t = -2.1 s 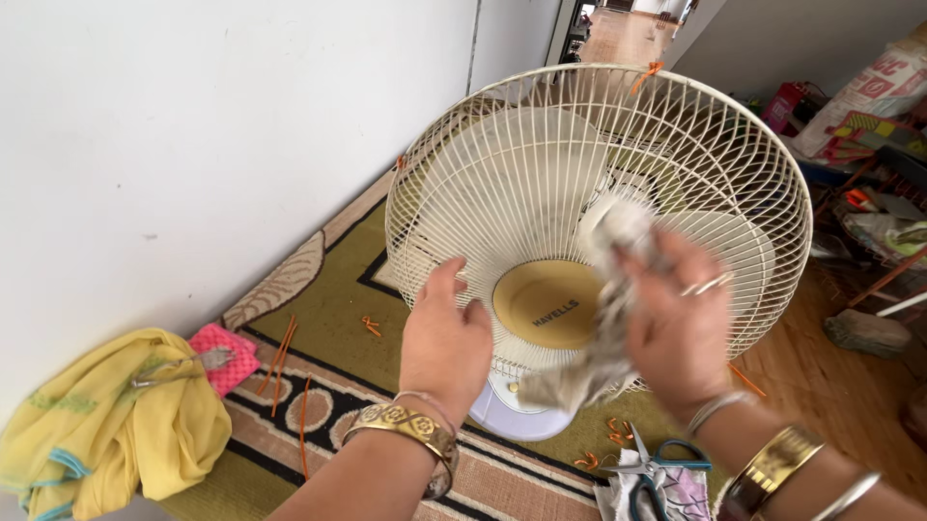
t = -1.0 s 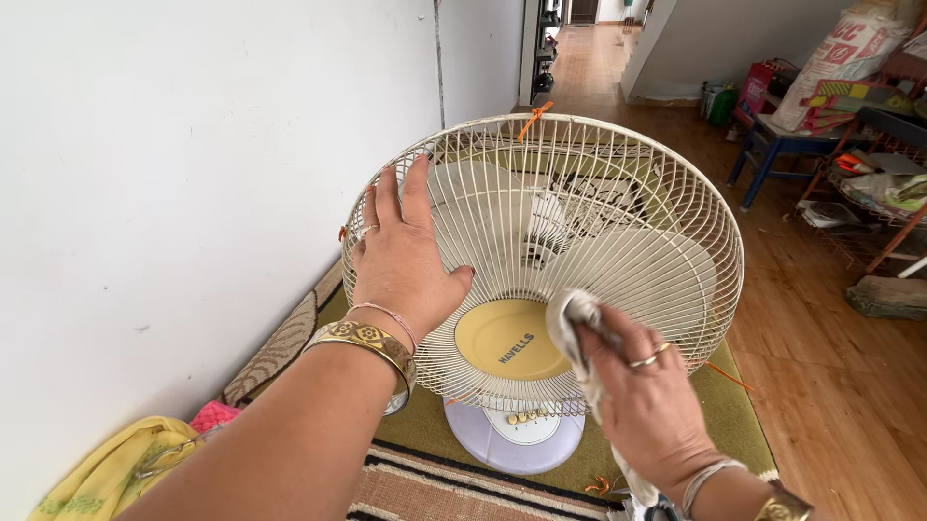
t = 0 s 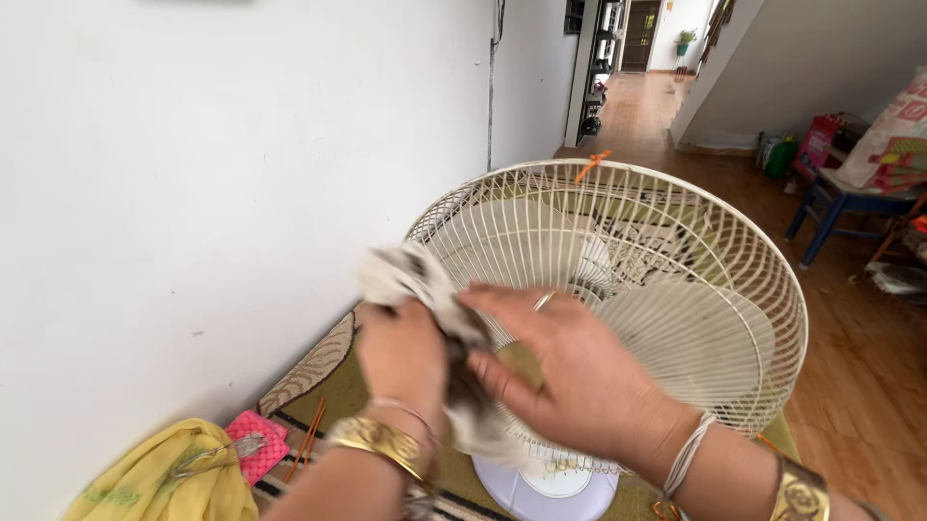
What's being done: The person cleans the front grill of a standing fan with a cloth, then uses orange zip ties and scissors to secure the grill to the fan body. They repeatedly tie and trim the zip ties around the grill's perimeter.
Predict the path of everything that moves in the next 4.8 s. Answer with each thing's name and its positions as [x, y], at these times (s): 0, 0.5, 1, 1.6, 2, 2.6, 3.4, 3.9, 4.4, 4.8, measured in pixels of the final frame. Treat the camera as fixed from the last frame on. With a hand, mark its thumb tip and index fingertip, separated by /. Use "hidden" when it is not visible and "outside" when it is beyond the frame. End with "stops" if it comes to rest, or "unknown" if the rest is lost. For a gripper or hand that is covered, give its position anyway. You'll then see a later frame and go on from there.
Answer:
white Havells table fan: [601, 318] [540, 308] [526, 311] [527, 314] [516, 316] [513, 312] [526, 310] [535, 312] [490, 302] [519, 315]
dirty white cloth: [442, 333] [405, 178] [426, 173] [427, 226] [432, 354] [397, 448] hidden hidden hidden hidden
orange zip tie: [388, 264] [388, 264] [388, 264] [388, 264] [388, 264] [388, 264] [386, 255] [385, 249] [393, 264] [350, 244]
left hand: [402, 294]/[404, 300] [426, 179]/[419, 185] [459, 174]/[459, 181] [455, 213]/[471, 217] [453, 324]/[467, 317] [380, 338]/[386, 342] [400, 249]/[415, 260] [422, 248]/[427, 261] [402, 288]/[420, 275] [384, 247]/[386, 233]
right hand: [476, 361]/[460, 292] [471, 176]/[485, 162] [490, 183]/[501, 177] [497, 180]/[499, 183] [495, 177]/[496, 188] [484, 173]/[483, 179] [378, 258]/[388, 257] [383, 245]/[399, 246] [378, 249]/[401, 239] [577, 131]/[595, 135]

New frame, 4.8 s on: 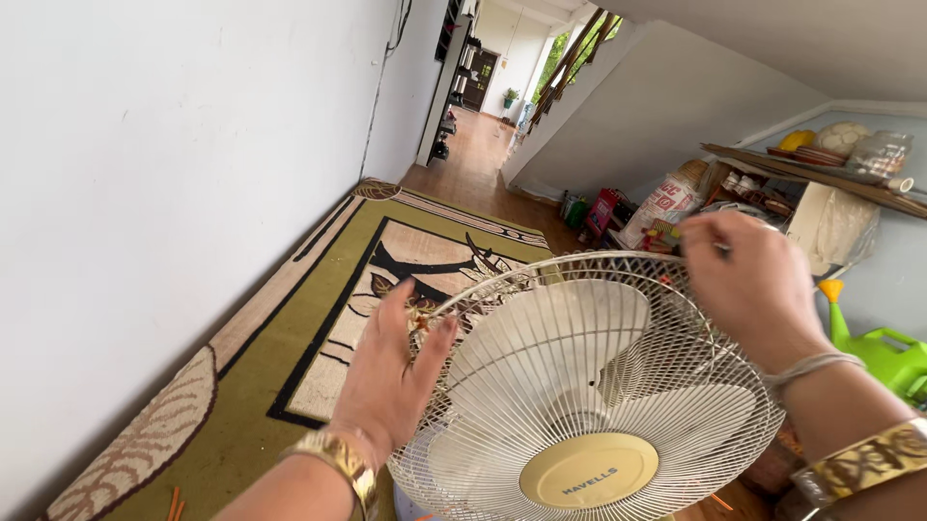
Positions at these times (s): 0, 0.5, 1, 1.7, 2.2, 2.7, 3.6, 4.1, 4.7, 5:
white Havells table fan: [582, 402] [581, 400] [640, 404] [582, 387] [665, 390] [624, 400] [601, 398] [603, 390] [606, 382] [616, 354]
orange zip tie: [422, 321] [422, 321] [422, 321] [422, 321] [422, 321] [422, 321] [422, 321] [356, 314] [395, 306] [402, 307]
left hand: [453, 315]/[405, 280] [633, 283]/[566, 227] [538, 276]/[456, 231] [776, 304]/[677, 267] [563, 225]/[517, 210] [489, 255]/[456, 278] [625, 249]/[580, 235] [327, 278]/[351, 301] [374, 288]/[381, 295] [396, 319]/[388, 330]
right hand: [689, 220]/[686, 224] [780, 332]/[753, 328] [743, 318]/[736, 307] [762, 445]/[733, 428] [749, 278]/[743, 238] [708, 286]/[698, 274] [781, 325]/[754, 322] [559, 232]/[542, 232] [415, 325]/[408, 313] [406, 325]/[416, 326]

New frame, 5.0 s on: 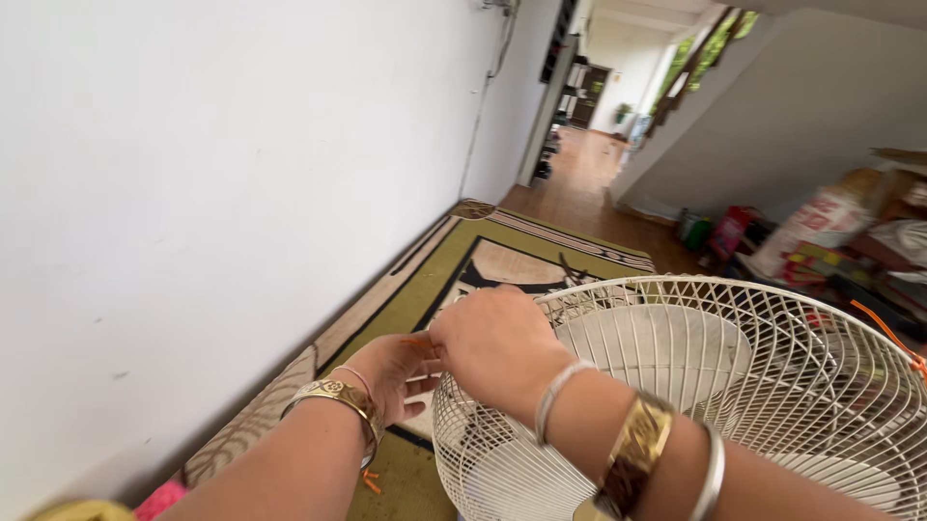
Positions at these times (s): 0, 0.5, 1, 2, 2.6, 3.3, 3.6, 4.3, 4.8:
white Havells table fan: [674, 405] [629, 420] [628, 418] [609, 414] stops
orange zip tie: [451, 335] [461, 335] [470, 335] [444, 329] [470, 332] [463, 339] [469, 339] [472, 363] [458, 360]
left hand: [450, 344]/[442, 354] [507, 369]/[493, 365] [493, 353]/[497, 356] [454, 332]/[451, 339] [471, 346]/[483, 343] [487, 359]/[488, 350] [490, 363]/[495, 363] [480, 356]/[482, 368] [476, 333]/[464, 347]
right hand: [451, 353]/[462, 355] [462, 379]/[454, 377] [463, 371]/[466, 373] [464, 364]/[483, 357] [481, 350]/[483, 352] [466, 337]/[489, 348] [466, 336]/[482, 341] [482, 348]/[480, 345] [451, 341]/[467, 340]

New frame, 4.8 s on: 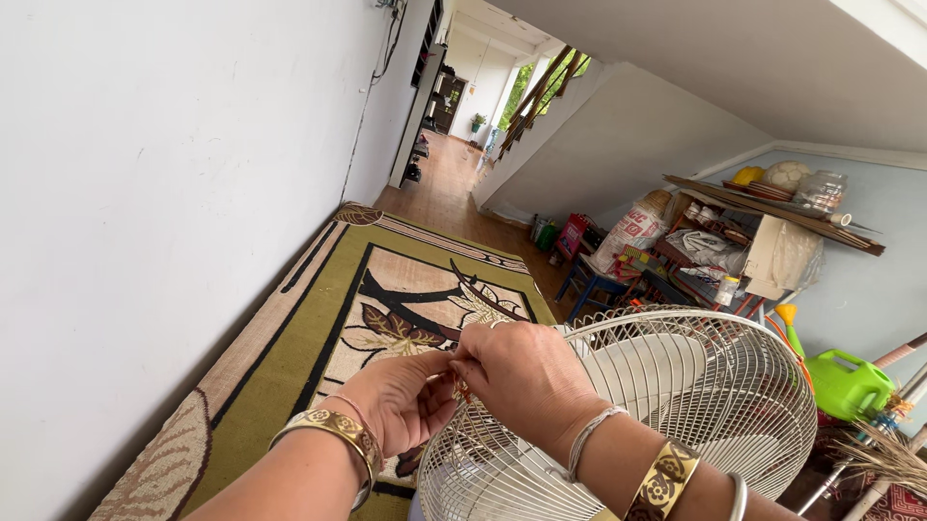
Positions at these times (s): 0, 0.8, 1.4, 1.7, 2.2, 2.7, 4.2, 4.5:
white Havells table fan: [623, 420] [623, 420] [623, 420] [623, 420] [623, 420] [623, 420] [633, 448] [721, 484]
orange zip tie: [459, 384] [450, 389] [463, 383] [469, 381] [460, 390] hidden [462, 370] [465, 407]
left hand: [456, 352]/[446, 367] [446, 362]/[455, 377] [472, 395]/[463, 382] [462, 399]/[457, 393] [456, 399]/[453, 398] [461, 378]/[459, 398] [432, 407]/[416, 428] [446, 441]/[408, 388]
right hand: [455, 366]/[467, 363] [455, 394]/[488, 394] [462, 365]/[469, 368] [479, 305]/[492, 306] [465, 390]/[461, 387] [461, 374]/[484, 376] [485, 290]/[511, 296] [685, 264]/[684, 262]

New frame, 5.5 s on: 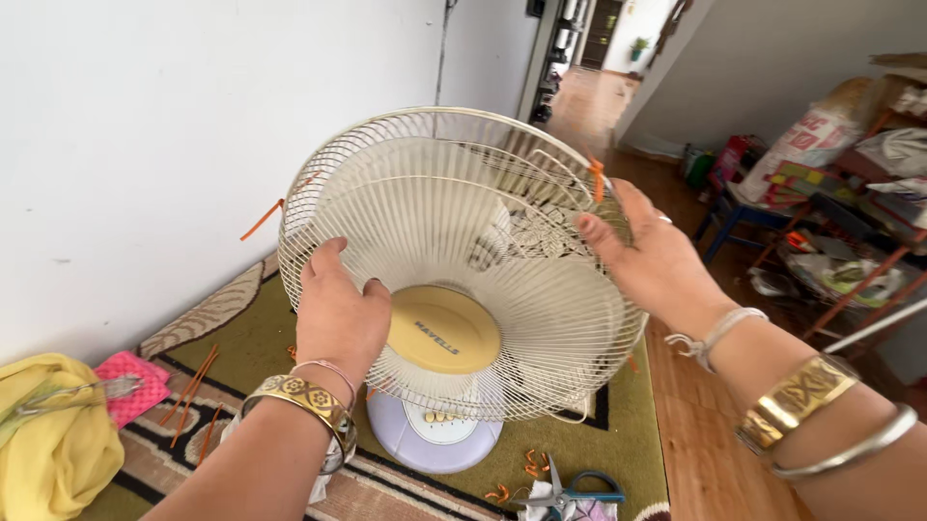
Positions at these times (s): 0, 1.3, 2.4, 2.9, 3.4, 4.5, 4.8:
white Havells table fan: [463, 282] [457, 252] [469, 233] [472, 239] [487, 251] [446, 242] [444, 234]
orange zip tie: [597, 178] [597, 178] [557, 124] [561, 132] [576, 112] [540, 140] [546, 150]
left hand: [373, 282]/[334, 240] [463, 154]/[397, 90] [550, 131]/[540, 153] [547, 116]/[544, 142] [563, 111]/[553, 136] [535, 115]/[528, 133] [528, 133]/[533, 100]
right hand: [577, 220]/[617, 177] [575, 151]/[564, 180] [569, 150]/[569, 145] [576, 145]/[567, 150] [577, 145]/[577, 135] [567, 163]/[562, 175] [571, 131]/[554, 147]

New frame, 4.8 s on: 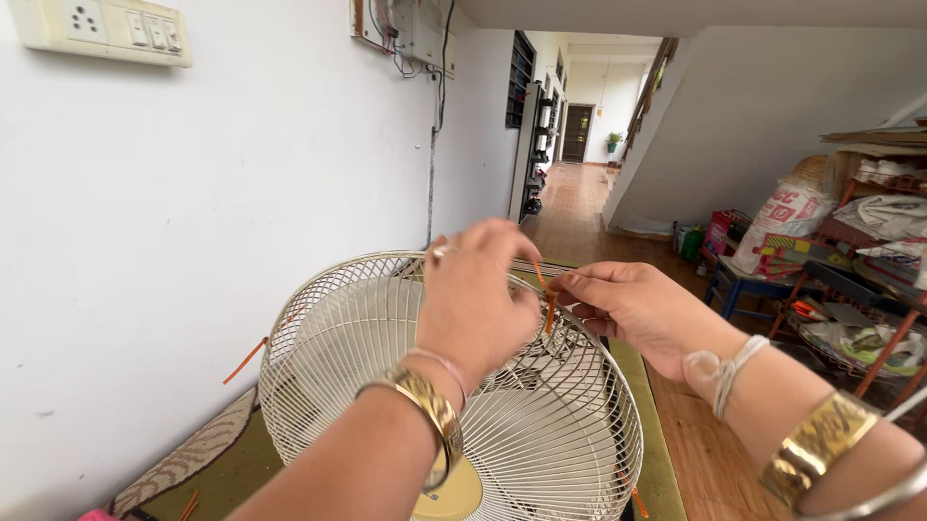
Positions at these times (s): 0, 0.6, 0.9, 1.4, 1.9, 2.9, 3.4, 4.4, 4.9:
white Havells table fan: [452, 402] [461, 414] [470, 416] [479, 408] [482, 412] [474, 413] stops
orange zip tie: [547, 297] [549, 271] [550, 272] [554, 274] [542, 276] [534, 295] [535, 293] stops
left hand: [527, 290]/[528, 257] [550, 323]/[530, 301] [557, 325]/[540, 294] [532, 308]/[519, 279] [544, 298]/[512, 284] [537, 276]/[524, 279] [552, 274]/[535, 275] [541, 302]/[536, 309] [538, 307]/[534, 316]
right hand: [570, 277]/[555, 290] [551, 275]/[545, 280] [554, 277]/[548, 281] [561, 268]/[555, 277] [551, 275]/[552, 277] [561, 279]/[556, 276] [543, 306]/[543, 305] [549, 282]/[542, 287] [545, 286]/[534, 294]

